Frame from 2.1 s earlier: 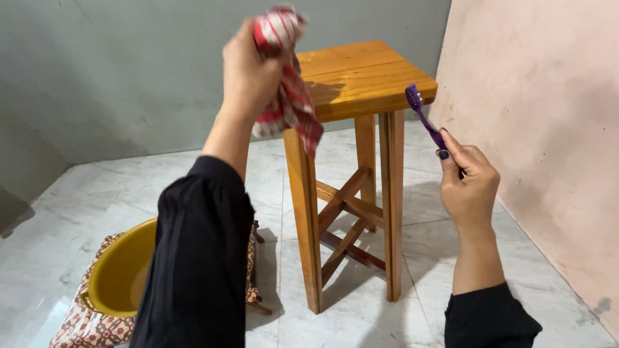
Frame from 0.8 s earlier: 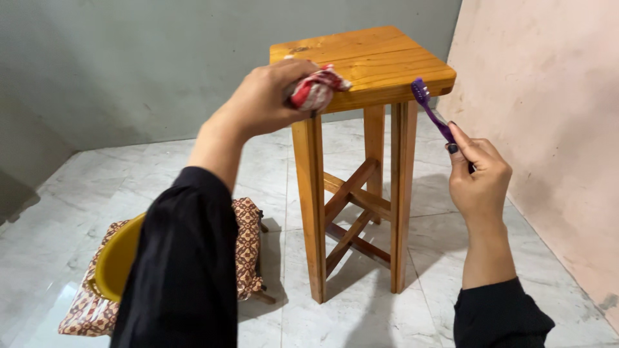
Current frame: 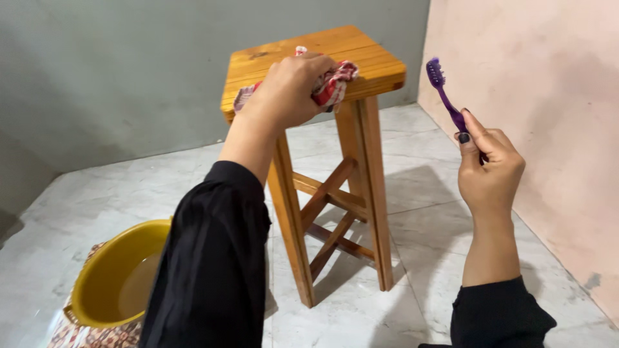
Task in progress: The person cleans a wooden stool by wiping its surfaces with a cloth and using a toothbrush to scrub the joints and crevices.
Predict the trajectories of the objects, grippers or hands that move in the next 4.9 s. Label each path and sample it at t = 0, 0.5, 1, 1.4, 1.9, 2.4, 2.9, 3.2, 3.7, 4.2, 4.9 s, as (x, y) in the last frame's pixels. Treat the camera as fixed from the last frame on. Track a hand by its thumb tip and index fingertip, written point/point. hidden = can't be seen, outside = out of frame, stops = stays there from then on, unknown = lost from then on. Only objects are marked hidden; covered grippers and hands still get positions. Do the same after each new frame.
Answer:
red and white checkered cloth: (329, 85) (318, 76) (312, 90) (255, 110) (254, 104) (263, 103) stops
purple toothbrush: (451, 105) (475, 105) (437, 112) (415, 118) (329, 131) (344, 122) (348, 120) (359, 119) (343, 126) (328, 130) (360, 129)
left hand: (330, 91)/(333, 70) (387, 78)/(392, 56) (316, 105)/(323, 70) (252, 132)/(267, 94) (255, 129)/(266, 84) (265, 125)/(268, 83) (282, 128)/(267, 85) (269, 126)/(268, 84) stops
right hand: (467, 138)/(464, 113) (487, 136)/(488, 110) (455, 138)/(452, 117) (434, 144)/(428, 122) (350, 160)/(342, 138) (358, 153)/(349, 127) (359, 151)/(355, 128) (367, 150)/(365, 126) (359, 156)/(350, 133) (344, 160)/(338, 140) (368, 154)/(365, 134)

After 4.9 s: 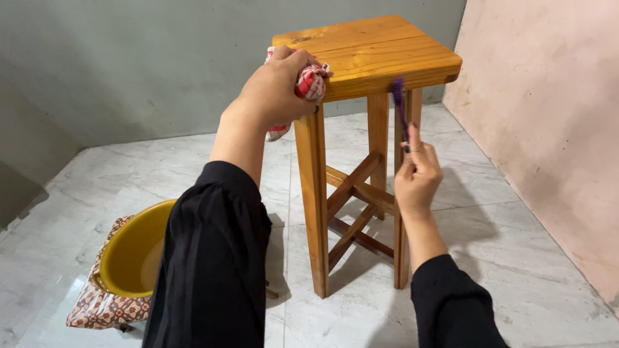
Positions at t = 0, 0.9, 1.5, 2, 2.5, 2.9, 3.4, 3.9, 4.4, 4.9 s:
red and white checkered cloth: (309, 83) (310, 83) (321, 81) (323, 76) (324, 75) (323, 77) (324, 80) (323, 78) stops
purple toothbrush: (402, 119) (370, 121) (361, 120) (378, 115) (378, 117) (408, 110) (422, 111) (442, 107) (434, 107) (388, 114)
left hand: (310, 111)/(315, 68) (313, 113)/(315, 66) (320, 114)/(323, 63) (317, 118)/(327, 57) (318, 119)/(325, 60) stops
right hand: (407, 145)/(409, 124) (390, 151)/(384, 128) (375, 151)/(371, 128) (394, 149)/(386, 125) (393, 151)/(389, 127) (413, 148)/(415, 120) (415, 144)/(422, 119) (440, 142)/(446, 114) (432, 141)/(436, 115) (395, 145)/(396, 121)

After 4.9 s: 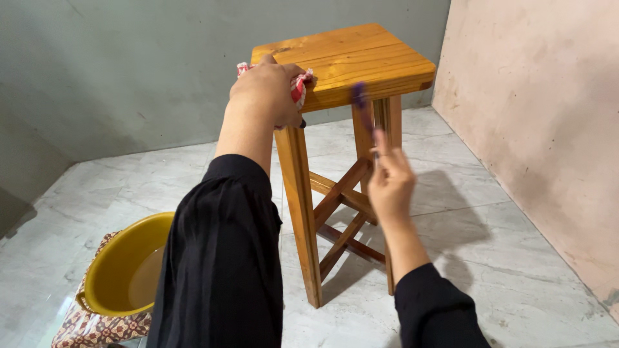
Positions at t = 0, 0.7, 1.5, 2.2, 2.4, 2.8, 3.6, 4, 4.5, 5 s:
red and white checkered cloth: (297, 90) (290, 94) (334, 70) (362, 81) (321, 88) (295, 94) (338, 71) (387, 79) (291, 97) (297, 93)
purple toothbrush: (368, 123) (415, 113) (479, 104) (456, 107) (455, 106) (459, 107) (457, 103) (439, 108) (390, 117) (412, 114)
left hand: (294, 132)/(299, 74) (292, 123)/(313, 75) (419, 87)/(407, 52) (370, 97)/(380, 62) (327, 111)/(333, 72) (294, 120)/(307, 76) (406, 89)/(418, 50) (392, 92)/(403, 58) (292, 119)/(299, 79) (291, 117)/(301, 72)
right hand: (377, 153)/(376, 130) (417, 150)/(422, 123) (473, 142)/(485, 112) (455, 139)/(464, 113) (454, 139)/(463, 113) (455, 140)/(466, 114) (458, 138)/(468, 111) (442, 143)/(449, 116) (391, 149)/(396, 125) (407, 148)/(415, 124)

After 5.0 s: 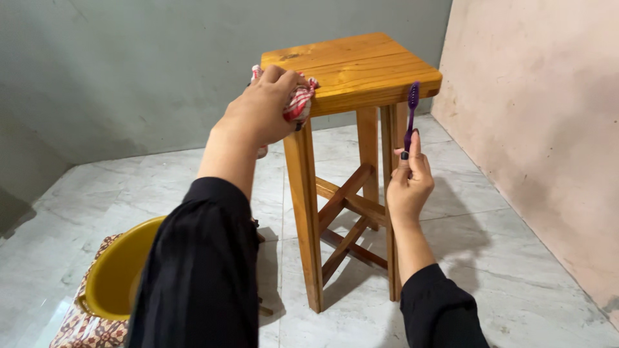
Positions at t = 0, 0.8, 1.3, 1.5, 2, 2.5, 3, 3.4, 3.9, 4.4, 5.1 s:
purple toothbrush: (410, 123) (343, 134) (328, 139) (374, 126) (373, 127) (351, 131) (341, 137) (360, 133) (391, 127) (415, 122) (351, 131)
right hand: (406, 155)/(414, 132) (355, 168)/(353, 144) (341, 172)/(338, 150) (379, 163)/(379, 136) (376, 158)/(380, 134) (362, 166)/(360, 142) (356, 168)/(355, 147) (369, 173)/(368, 145) (392, 162)/(394, 135) (405, 157)/(415, 133) (365, 169)/(364, 142)

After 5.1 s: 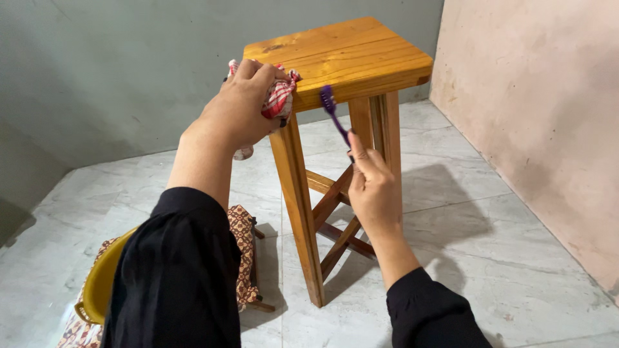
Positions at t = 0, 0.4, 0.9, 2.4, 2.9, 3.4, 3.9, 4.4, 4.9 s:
red and white checkered cloth: (278, 97) (278, 98) (277, 101) (314, 77) (350, 76) (319, 98) (305, 90) (341, 71) (373, 69)
purple toothbrush: (339, 125) (393, 113) (399, 114) (468, 101) (483, 98) (469, 100) (470, 99) (433, 111) (395, 119)
left hand: (280, 126)/(282, 76) (280, 128)/(283, 80) (281, 126)/(282, 77) (361, 100)/(361, 55) (422, 80)/(425, 50) (327, 121)/(333, 77) (310, 118)/(306, 75) (388, 91)/(376, 54) (379, 103)/(385, 54)
right hand: (356, 163)/(353, 136) (394, 149)/(398, 121) (397, 146)/(401, 123) (457, 142)/(471, 113) (471, 139)/(484, 109) (462, 140)/(474, 112) (463, 139)/(476, 110) (418, 148)/(430, 120) (382, 159)/(396, 130)

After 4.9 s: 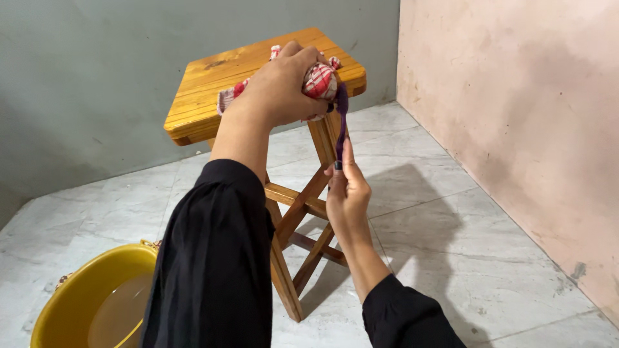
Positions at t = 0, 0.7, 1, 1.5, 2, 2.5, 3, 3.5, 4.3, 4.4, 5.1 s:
red and white checkered cloth: (311, 81) (285, 93) (265, 103) (232, 115) (228, 120) (228, 119) (232, 114) stops
purple toothbrush: (342, 128) (374, 127) (351, 143) (347, 133) (347, 121) (347, 126) (344, 129) (343, 110) (344, 126) (348, 107) (354, 143)
left hand: (321, 114)/(323, 65) (285, 130)/(298, 75) (277, 129)/(275, 82) (280, 125)/(268, 85) (277, 128)/(270, 86) (278, 123)/(271, 83) stops
right hand: (335, 168)/(343, 139) (389, 158)/(383, 133) (381, 164)/(366, 144) (390, 157)/(366, 141) (387, 141)/(363, 129) (394, 145)/(372, 136) (385, 132)/(366, 131) (378, 117)/(360, 111) (385, 121)/(364, 123) (392, 106)/(366, 107) (399, 141)/(371, 139)

